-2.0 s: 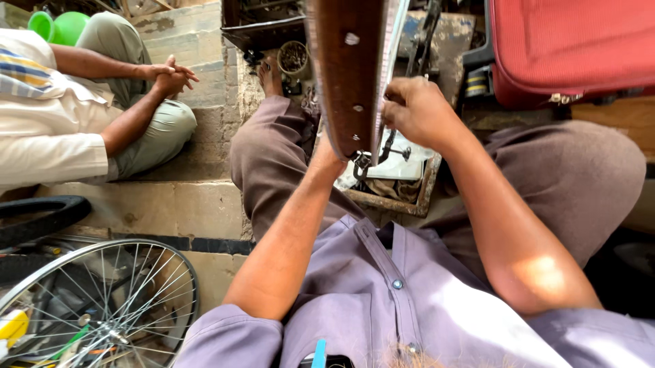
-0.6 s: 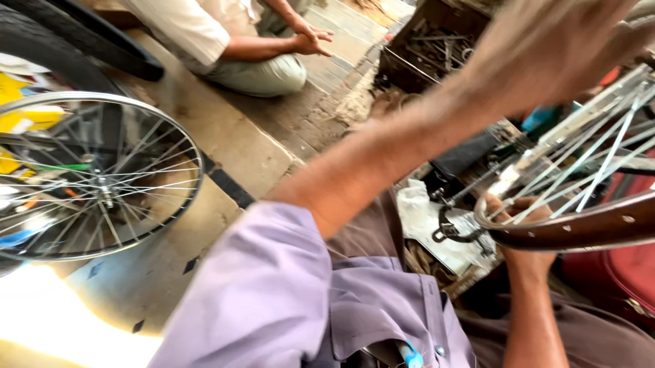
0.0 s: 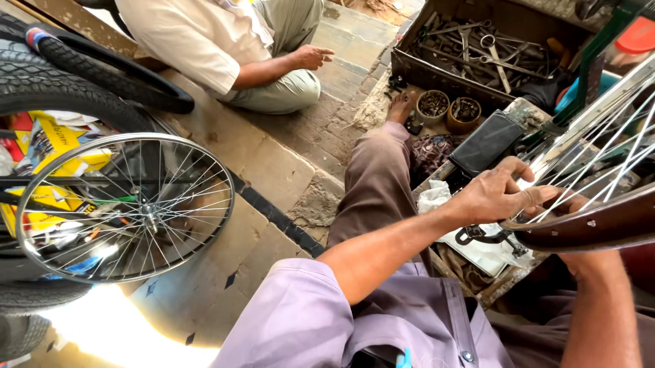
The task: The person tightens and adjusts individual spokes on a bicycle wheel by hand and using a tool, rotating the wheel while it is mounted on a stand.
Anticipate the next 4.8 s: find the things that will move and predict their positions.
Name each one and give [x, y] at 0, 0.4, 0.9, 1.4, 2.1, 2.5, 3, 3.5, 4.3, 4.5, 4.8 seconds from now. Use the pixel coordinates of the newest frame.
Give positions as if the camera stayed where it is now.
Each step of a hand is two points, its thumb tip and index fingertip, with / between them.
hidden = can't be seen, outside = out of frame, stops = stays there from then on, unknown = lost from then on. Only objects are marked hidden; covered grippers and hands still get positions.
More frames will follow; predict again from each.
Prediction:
bicycle wheel with rusty brown rim: [599, 179] [597, 175] [602, 177] [606, 179] [600, 176] [602, 175] [603, 175] [606, 170] [633, 160] [632, 169] [637, 170]
left hand: [547, 193]/[530, 181] [550, 192]/[556, 174] [561, 187]/[553, 187] [560, 187]/[549, 199] [560, 183]/[542, 200] [560, 185]/[536, 176] [562, 186]/[557, 185] [553, 185]/[538, 188] [546, 165]/[529, 109] [541, 136]/[506, 77] [556, 181]/[541, 171]
right hand: [531, 212]/[535, 198] [558, 201]/[563, 192] [552, 216]/[559, 212] [542, 215]/[544, 202] [543, 218]/[545, 206] [537, 212]/[544, 198] [565, 203]/[573, 194] [540, 216]/[539, 201] [535, 211]/[534, 195] [529, 217]/[535, 201] [535, 207]/[531, 207]

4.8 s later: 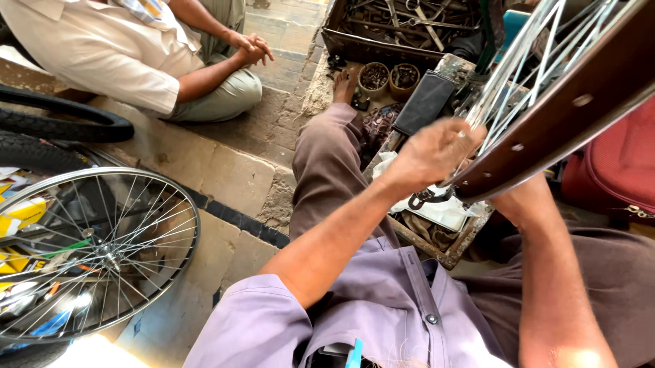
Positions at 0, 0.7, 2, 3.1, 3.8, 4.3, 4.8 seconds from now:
bicycle wheel with rusty brown rim: [548, 97] [521, 106] [535, 99] [547, 94] [534, 99] [524, 105] [528, 106]
left hand: [477, 128]/[467, 120] [483, 134]/[496, 148] [470, 139]/[454, 131] [469, 141]/[452, 139] [465, 138]/[467, 142] [473, 148]/[467, 132] [465, 141]/[444, 137]
right hand: [469, 157]/[466, 157] [467, 160]/[474, 144] [463, 171]/[462, 156] [466, 167]/[473, 157] [468, 160]/[472, 147] [456, 161]/[464, 146] [451, 166]/[455, 148]

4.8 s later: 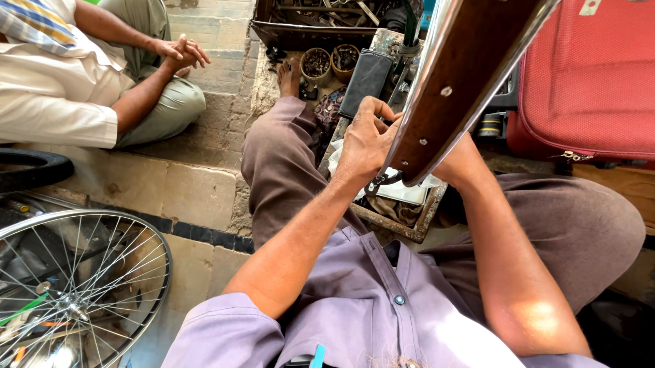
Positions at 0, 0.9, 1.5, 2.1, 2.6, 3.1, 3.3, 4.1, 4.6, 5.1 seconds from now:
bicycle wheel with rusty brown rim: [461, 74] [438, 87] [423, 94] [389, 92] [440, 92] [458, 81] stops
left hand: [408, 118]/[389, 117] [408, 127]/[413, 111] [409, 124]/[404, 106] [398, 139]/[397, 125] [413, 120]/[412, 109] [417, 116]/[403, 118] [418, 116]/[407, 115] [417, 120]/[417, 123] [411, 110]/[400, 95] [420, 114]/[421, 140]
right hand: [400, 145]/[401, 126] [415, 145]/[419, 135] [427, 118]/[431, 112] [414, 139]/[417, 129] [422, 127]/[420, 122] [412, 142]/[412, 138] [423, 124]/[425, 122] [420, 148]/[423, 135] [423, 125]/[432, 120] [412, 141]/[409, 138]

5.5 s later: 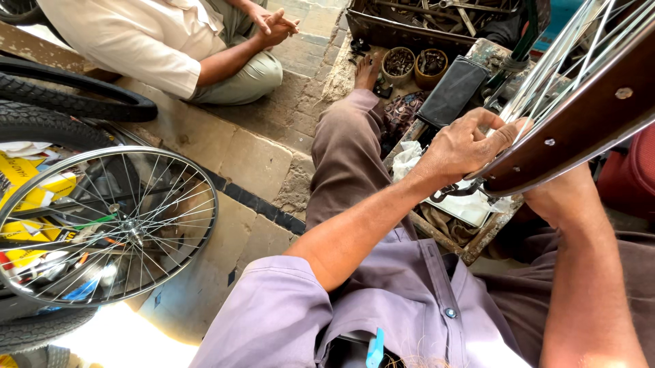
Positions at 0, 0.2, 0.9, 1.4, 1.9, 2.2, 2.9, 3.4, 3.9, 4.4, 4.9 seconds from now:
left hand: [519, 128]/[498, 132] [516, 130]/[501, 128] [512, 129]/[496, 137] [529, 122]/[518, 101] [514, 130]/[499, 135] [520, 126]/[507, 125] [511, 128]/[496, 128] [516, 108]/[511, 105] [515, 132]/[502, 133] [516, 133]/[501, 123] [516, 127]/[515, 130]
right hand: [505, 158]/[506, 149] [505, 144]/[513, 141] [506, 158]/[512, 155] [527, 139]/[536, 135] [508, 160]/[507, 148] [520, 143]/[527, 140] [507, 157]/[508, 154] [511, 141]/[519, 135] [502, 157]/[498, 146] [514, 150]/[521, 147] [530, 142]/[540, 143]

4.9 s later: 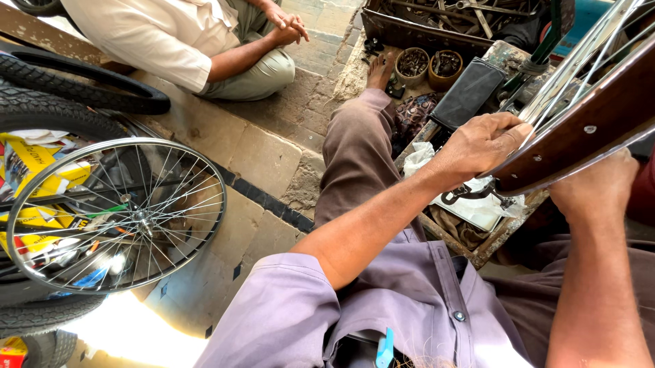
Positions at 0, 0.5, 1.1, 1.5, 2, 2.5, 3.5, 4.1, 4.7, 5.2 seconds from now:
left hand: [528, 129]/[526, 132] [525, 124]/[517, 139] [513, 124]/[515, 124] [516, 129]/[516, 133] [516, 133]/[500, 129] [540, 121]/[530, 115] [524, 131]/[521, 125] [514, 129]/[506, 132] [522, 133]/[500, 133] [520, 120]/[511, 119]
right hand: [541, 145]/[551, 145] [512, 152]/[519, 146] [511, 147]/[517, 142] [509, 157]/[514, 150] [506, 155]/[514, 151] [529, 143]/[532, 134] [538, 150]/[552, 149] [515, 150]/[521, 150] [507, 156]/[507, 155] [528, 139]/[539, 132]

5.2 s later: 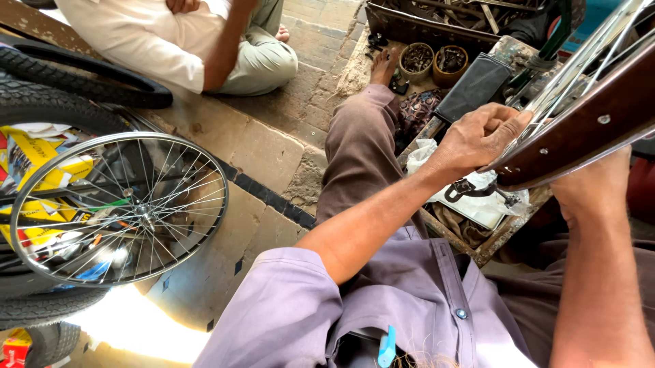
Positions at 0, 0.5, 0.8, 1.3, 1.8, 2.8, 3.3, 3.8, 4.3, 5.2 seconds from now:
bicycle wheel with rusty brown rim: [583, 102] [591, 94] [570, 103] [590, 89] [580, 100] [592, 107] [585, 100] [533, 109] [507, 107] [500, 115]
left hand: [527, 116]/[518, 115] [526, 127]/[530, 127] [519, 134]/[502, 114] [511, 115]/[510, 108] [527, 123]/[513, 140] [525, 130]/[507, 143] [514, 129]/[509, 131] [513, 130]/[512, 126] [501, 146]/[511, 126] [490, 158]/[488, 144]
right hand: [536, 135]/[547, 127] [518, 153]/[526, 145] [517, 149]/[517, 140] [519, 148]/[522, 139] [519, 148]/[521, 145] [522, 152]/[526, 144] [515, 157]/[517, 147] [525, 150]/[532, 138] [517, 159]/[521, 142] [517, 158]/[521, 147]

